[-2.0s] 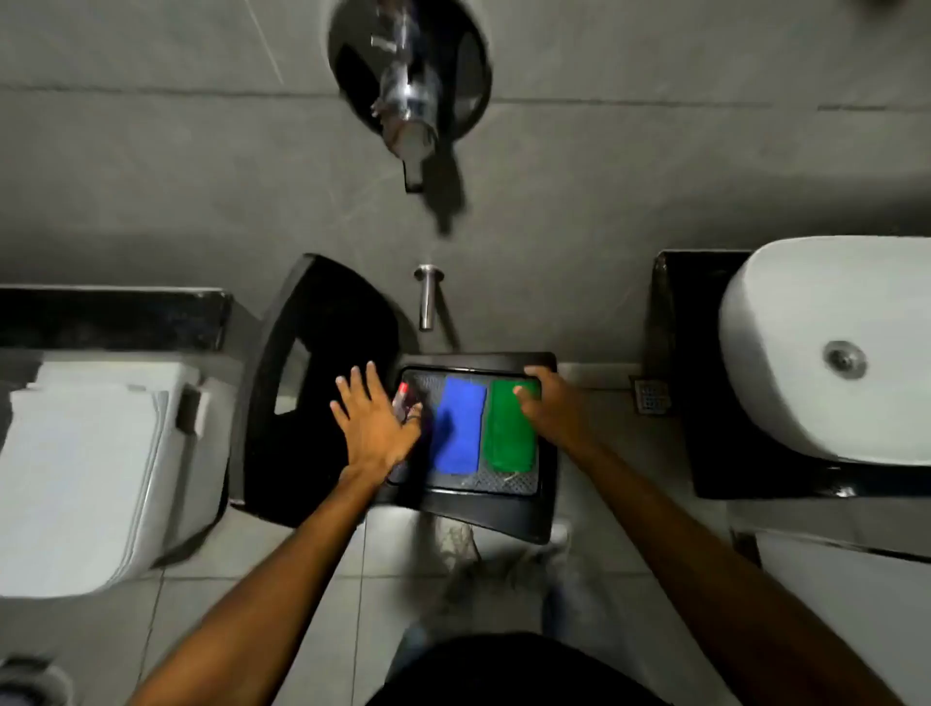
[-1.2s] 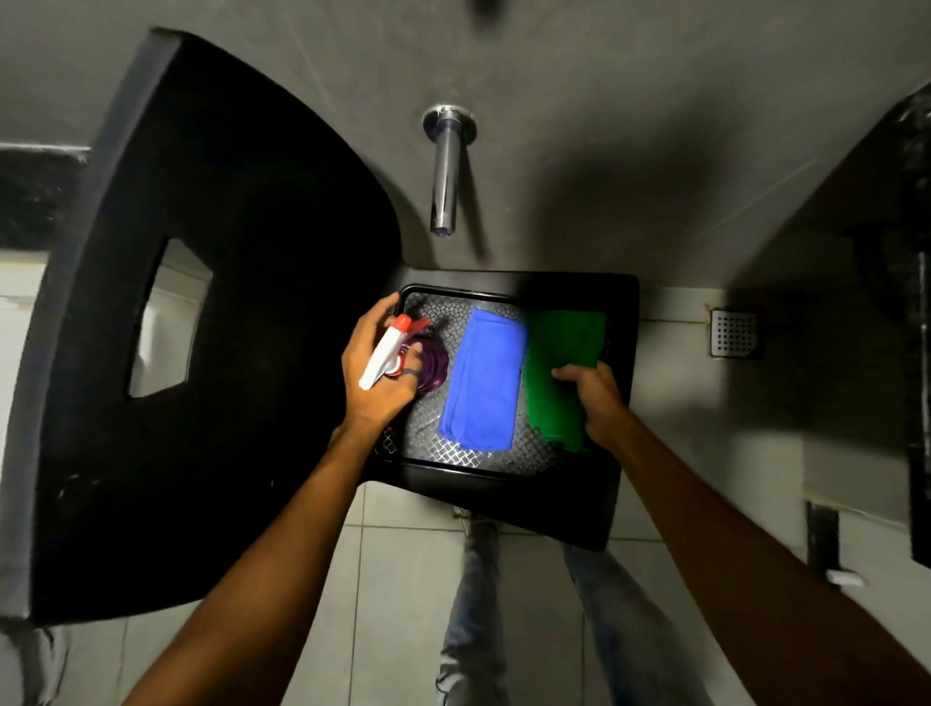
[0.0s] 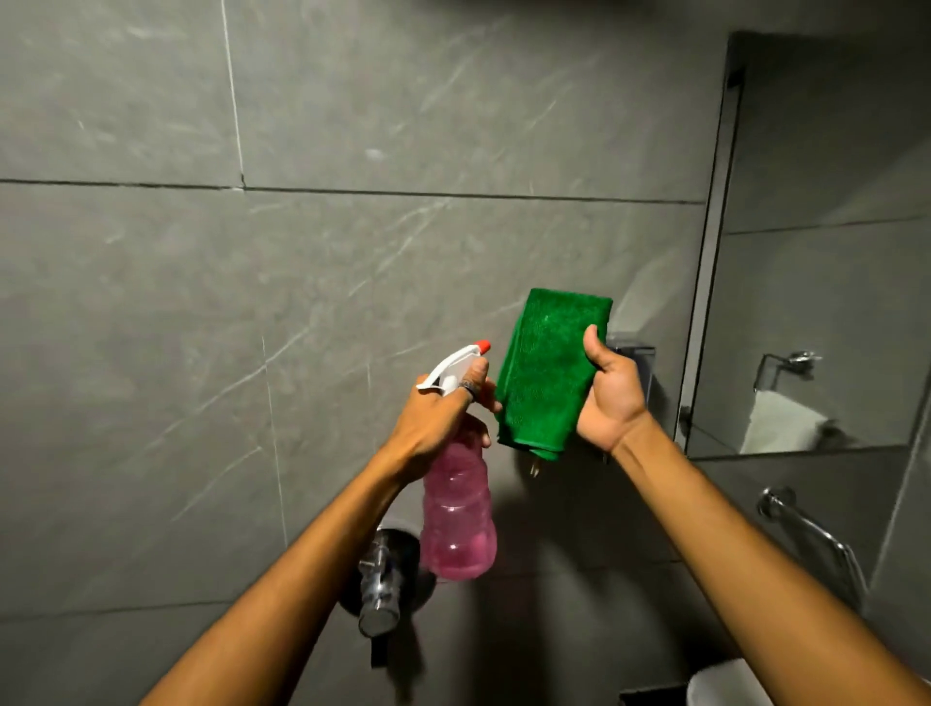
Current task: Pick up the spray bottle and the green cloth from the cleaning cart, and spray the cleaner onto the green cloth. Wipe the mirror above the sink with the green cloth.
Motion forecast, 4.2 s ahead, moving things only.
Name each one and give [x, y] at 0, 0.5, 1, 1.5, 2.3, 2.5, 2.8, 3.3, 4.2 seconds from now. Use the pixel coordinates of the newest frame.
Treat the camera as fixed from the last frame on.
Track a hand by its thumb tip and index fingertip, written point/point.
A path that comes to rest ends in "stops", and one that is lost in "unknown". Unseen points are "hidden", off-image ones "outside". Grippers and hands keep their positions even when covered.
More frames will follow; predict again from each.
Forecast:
pink spray bottle: [458, 488] [452, 575] [461, 525] outside outside outside outside hidden hidden
green cloth: [551, 373] [575, 367] [564, 376] [518, 536] outside outside outside [758, 471] [812, 151]
left hand: [483, 363]/[488, 341] [505, 447]/[511, 425] [499, 388]/[503, 365] [425, 689]/[427, 657] outside outside outside [624, 431]/[611, 371] [704, 138]/[679, 96]
right hand: [582, 329]/[536, 335] [607, 321]/[563, 326] [595, 331]/[551, 337] [548, 495]/[508, 498] outside outside outside [796, 437]/[747, 431] [768, 152]/[799, 96]

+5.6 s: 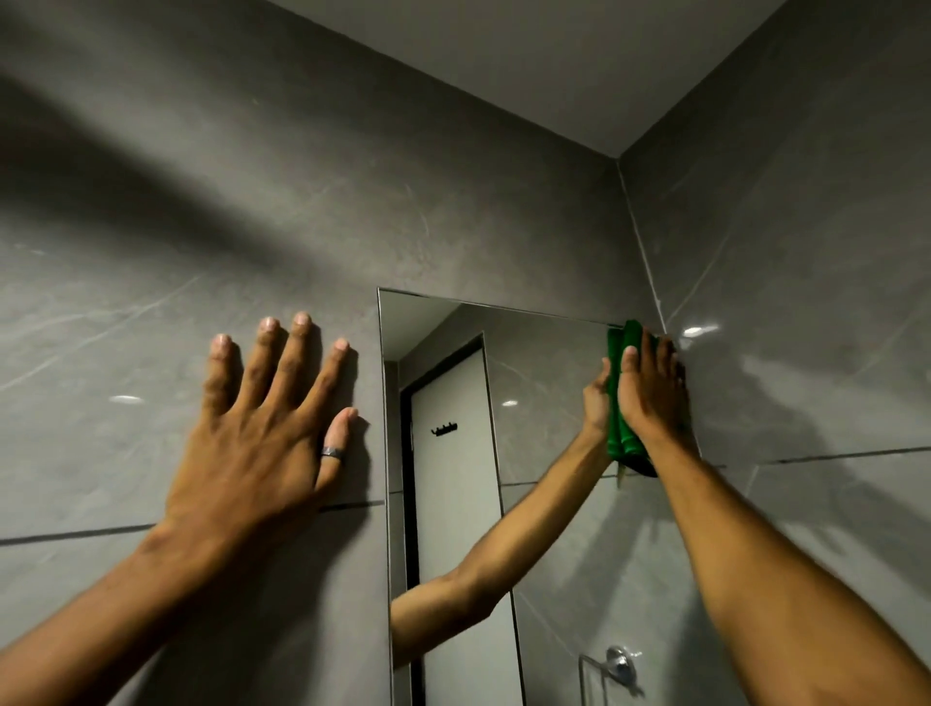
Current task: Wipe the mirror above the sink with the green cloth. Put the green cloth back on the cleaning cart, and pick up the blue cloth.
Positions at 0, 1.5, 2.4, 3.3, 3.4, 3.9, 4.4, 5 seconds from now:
green cloth: [630, 396] [634, 541] outside outside outside outside hidden hidden
left hand: [348, 418]/[332, 341] [367, 553]/[347, 452] [338, 699]/[354, 574] [341, 692]/[360, 568] [335, 702]/[352, 580] [350, 695]/[360, 566] unknown
right hand: [637, 351]/[651, 333] [630, 490]/[647, 452] [677, 663]/[680, 611] outside outside outside unknown

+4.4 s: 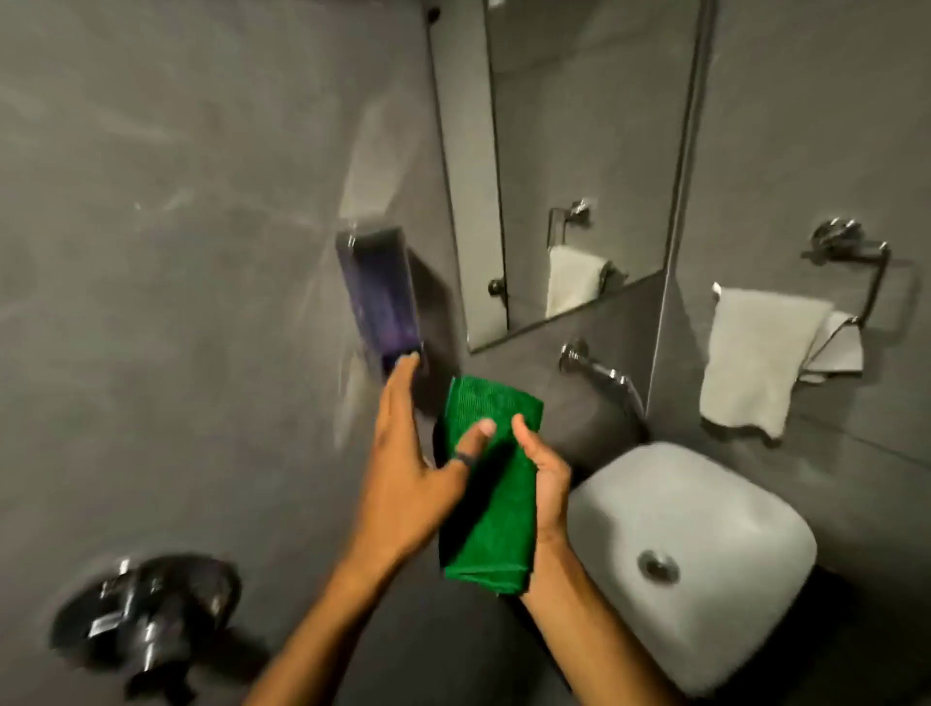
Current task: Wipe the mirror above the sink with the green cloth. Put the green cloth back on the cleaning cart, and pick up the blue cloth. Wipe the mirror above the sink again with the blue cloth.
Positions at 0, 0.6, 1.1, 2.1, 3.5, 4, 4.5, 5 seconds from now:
green cloth: [493, 485] outside outside outside stops
left hand: [494, 422]/[427, 357] outside outside outside outside outside outside outside
right hand: [512, 420]/[461, 415] outside outside outside outside outside outside outside

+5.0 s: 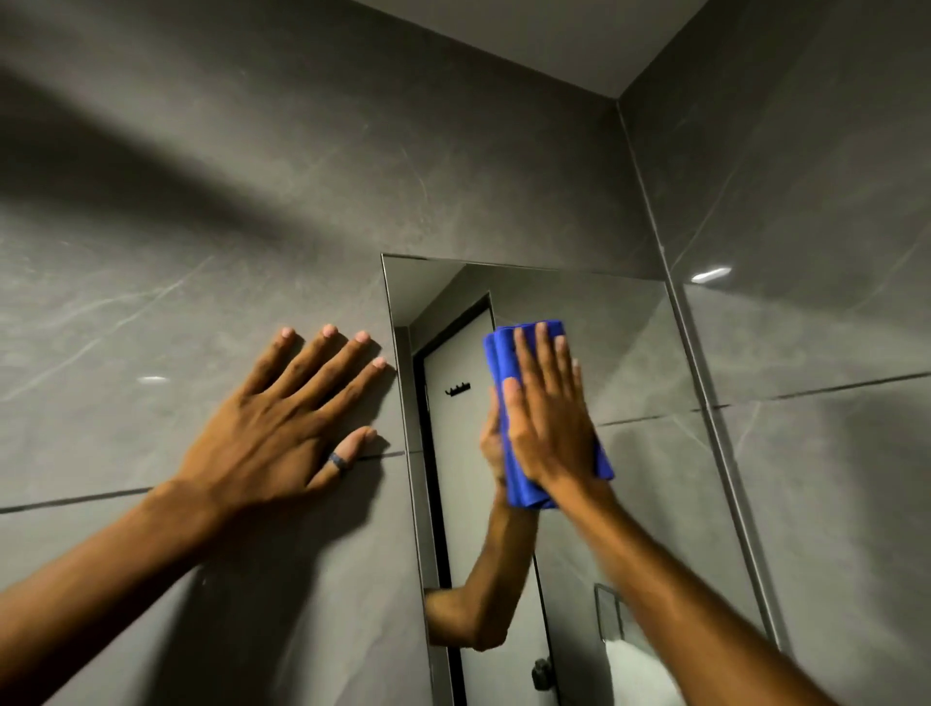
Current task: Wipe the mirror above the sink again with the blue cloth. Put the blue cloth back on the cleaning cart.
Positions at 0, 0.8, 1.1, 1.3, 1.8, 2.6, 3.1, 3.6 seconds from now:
blue cloth: [541, 415] [677, 470] [655, 506] [533, 591] outside outside outside hidden
left hand: [361, 431]/[365, 359] [365, 542]/[360, 447] [368, 541]/[360, 446] [372, 545]/[358, 448] [368, 627]/[368, 509] [379, 617]/[376, 504] [358, 644]/[365, 565] unknown
right hand: [508, 386]/[527, 338] [674, 438]/[690, 407] [643, 472]/[659, 433] [498, 565]/[517, 499] [571, 695]/[580, 622] outside outside unknown

